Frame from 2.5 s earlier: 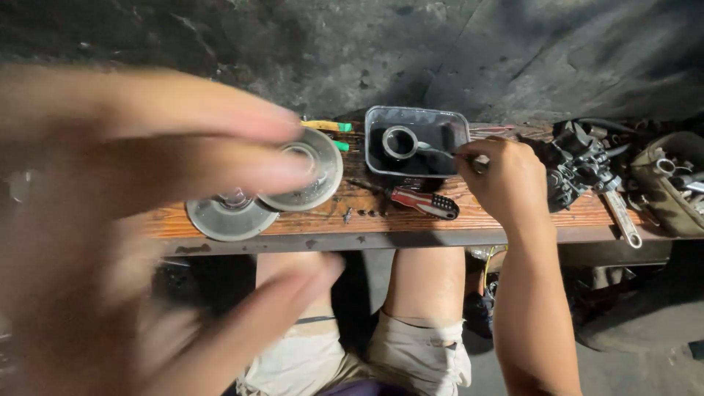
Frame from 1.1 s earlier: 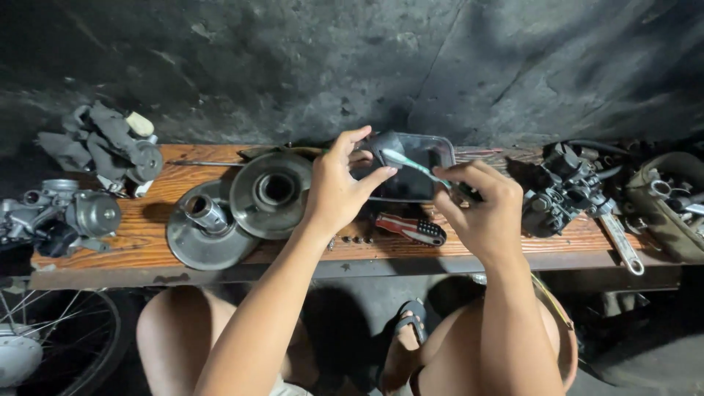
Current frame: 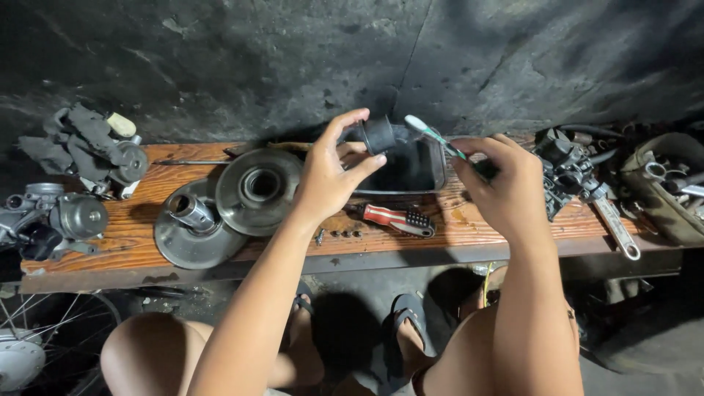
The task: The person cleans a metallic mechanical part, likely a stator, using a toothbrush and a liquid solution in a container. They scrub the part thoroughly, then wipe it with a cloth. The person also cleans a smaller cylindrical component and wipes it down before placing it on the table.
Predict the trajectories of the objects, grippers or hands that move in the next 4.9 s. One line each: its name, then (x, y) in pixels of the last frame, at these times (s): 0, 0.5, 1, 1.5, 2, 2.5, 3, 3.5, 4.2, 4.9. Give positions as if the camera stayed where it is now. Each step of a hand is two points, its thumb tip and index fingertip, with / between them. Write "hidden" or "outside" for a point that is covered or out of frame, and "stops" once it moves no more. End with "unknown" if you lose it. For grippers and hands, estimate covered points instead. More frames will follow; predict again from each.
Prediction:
small dark flanged metal sleeve: (377, 135) (377, 135) (379, 133) (385, 123) (396, 121) (382, 119) (376, 124) (381, 123) (399, 138) (388, 132)
green and white toothbrush: (449, 146) (404, 162) (405, 157) (412, 153) (427, 156) (457, 151) (440, 157) (424, 153) (442, 139) (430, 150)
left hand: (382, 161)/(366, 115) (386, 161)/(361, 116) (387, 159)/(369, 112) (378, 137)/(374, 112) (377, 119)/(380, 132) (362, 117)/(372, 124) (377, 121)/(380, 116) (386, 127)/(376, 110) (408, 144)/(399, 118) (388, 129)/(381, 106)
right hand: (452, 165)/(450, 151) (409, 178)/(408, 168) (412, 172)/(411, 166) (422, 168)/(423, 163) (435, 168)/(438, 165) (467, 162)/(459, 154) (450, 168)/(442, 156) (432, 170)/(434, 154) (446, 149)/(446, 144) (435, 162)/(437, 155)

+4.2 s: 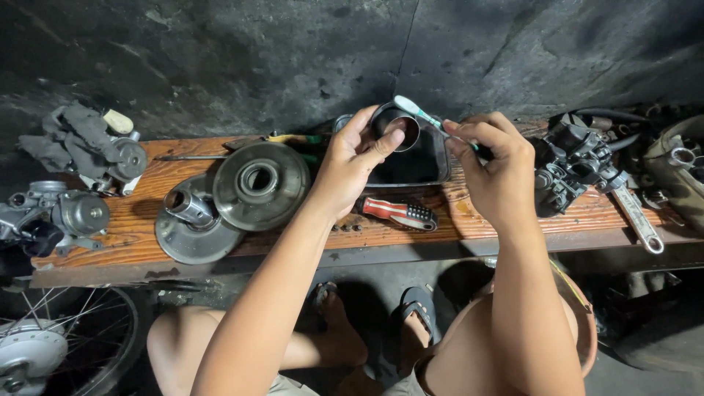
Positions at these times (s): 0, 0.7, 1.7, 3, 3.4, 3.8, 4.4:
small dark flanged metal sleeve: (397, 128) (386, 122) (383, 107) (387, 116) (394, 117) (387, 112) (393, 122)
green and white toothbrush: (442, 128) (430, 140) (447, 154) (424, 166) (433, 171) (431, 147) (432, 157)
left hand: (405, 133)/(397, 106) (384, 118)/(378, 95) (396, 129)/(367, 94) (397, 138)/(376, 108) (401, 141)/(382, 103) (392, 135)/(376, 99) (395, 140)/(390, 116)
right hand: (447, 138)/(446, 133) (435, 152)/(437, 144) (459, 168)/(454, 162) (426, 176)/(425, 158) (433, 152)/(414, 159) (427, 160)/(433, 146) (449, 170)/(440, 160)

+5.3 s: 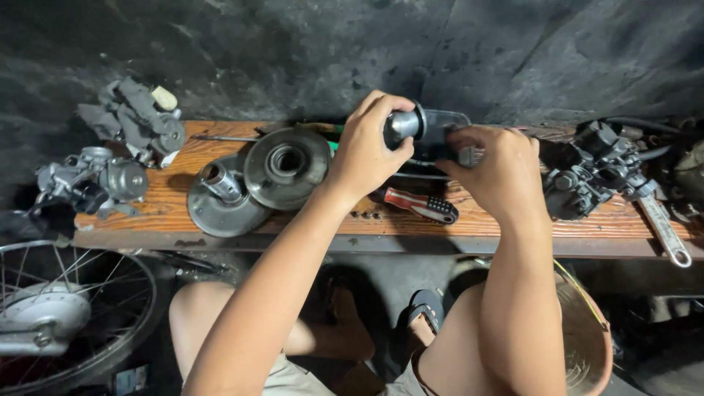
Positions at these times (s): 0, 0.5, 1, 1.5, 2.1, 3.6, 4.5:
small dark flanged metal sleeve: (406, 123) (383, 130) (372, 143) (364, 117) (310, 115) (344, 127) (344, 129)
green and white toothbrush: (453, 156) (443, 158) (432, 160) (420, 162) (452, 168) stops
grey cloth rag: (123, 116) (123, 116) (123, 116) (123, 116) (123, 116) (86, 80) (399, 107)
left hand: (409, 142)/(411, 107) (383, 145)/(393, 121) (376, 155)/(383, 131) (368, 128)/(369, 94) (305, 139)/(292, 108) (92, 82)/(82, 70) (420, 88)/(438, 104)
right hand: (444, 166)/(450, 144) (438, 146)/(417, 132) (410, 151)/(392, 134) (405, 149)/(388, 135) (370, 153)/(348, 141) (342, 152)/(337, 126) (431, 63)/(422, 109)

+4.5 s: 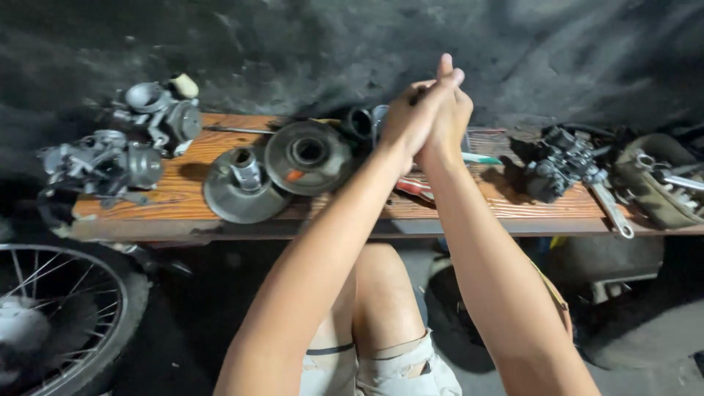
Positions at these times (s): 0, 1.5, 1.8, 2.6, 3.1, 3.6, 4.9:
grey cloth rag: (421, 97) (440, 106) (439, 108) (452, 100) (445, 81) (458, 62) (412, 207)
left hand: (454, 75)/(455, 95) (425, 80)/(428, 86) (438, 79)/(420, 85) (450, 85)/(448, 83) (441, 50)/(435, 85) (475, 26)/(487, 40) (392, 201)/(382, 166)
right hand: (445, 64)/(436, 101) (460, 85)/(446, 75) (477, 69)/(448, 68) (472, 94)/(468, 99) (469, 82)/(452, 70) (488, 120)/(478, 90) (429, 194)/(445, 149)

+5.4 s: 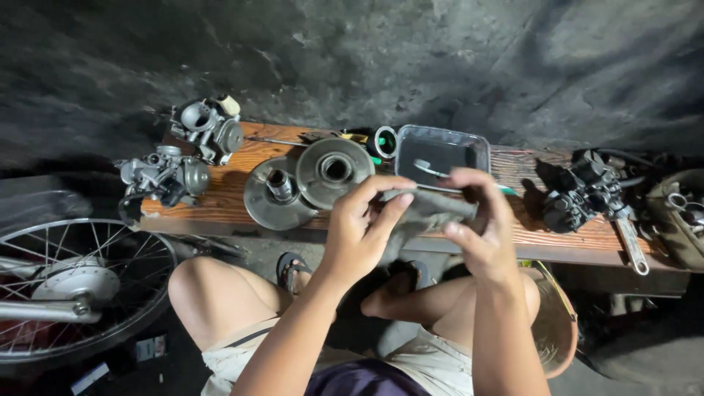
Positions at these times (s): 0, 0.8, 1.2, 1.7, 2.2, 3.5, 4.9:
grey cloth rag: (427, 218) (435, 173) (423, 154) (431, 153) (417, 160) (379, 165) (422, 152)
metal pulley disc with long shaft: (282, 192) (282, 192) (280, 190) (278, 189) (262, 192) (374, 216) (409, 182)
left hand: (408, 192)/(416, 180) (303, 182)/(276, 157) (295, 185)/(286, 169) (293, 182)/(284, 170) (278, 191)/(264, 175) (396, 233)/(383, 205) (428, 134)/(415, 129)
right hand: (438, 230)/(442, 175) (463, 164)/(462, 161) (449, 151)/(438, 147) (446, 153)/(444, 139) (433, 157)/(428, 144) (409, 198)/(382, 160) (440, 146)/(426, 137)

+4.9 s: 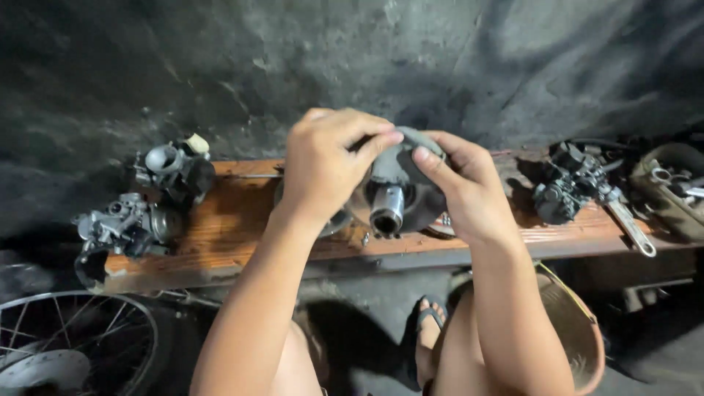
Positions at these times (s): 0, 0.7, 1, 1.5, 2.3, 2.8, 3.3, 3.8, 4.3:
grey cloth rag: (398, 156) (414, 87) (376, 111) (368, 123) (347, 115) (346, 109) (328, 141) (328, 127) (325, 137)
metal pulley disc with long shaft: (391, 192) (377, 127) (351, 151) (336, 145) (331, 146) (345, 158) (346, 160) (352, 153) (350, 148)
left hand: (400, 136)/(386, 132) (309, 115)/(353, 101) (289, 142)/(331, 124) (262, 143)/(317, 126) (280, 132)/(323, 113) (300, 135)/(347, 128) (296, 153)/(349, 131) (286, 166)/(339, 135) (284, 169)/(345, 143)
right hand: (415, 148)/(400, 143) (424, 112)/(429, 81) (380, 151)/(382, 109) (371, 162)/(363, 138) (365, 129)/(358, 116) (376, 107)/(363, 112) (338, 160)/(328, 147) (321, 171)/(322, 149) (336, 192)/(321, 153)

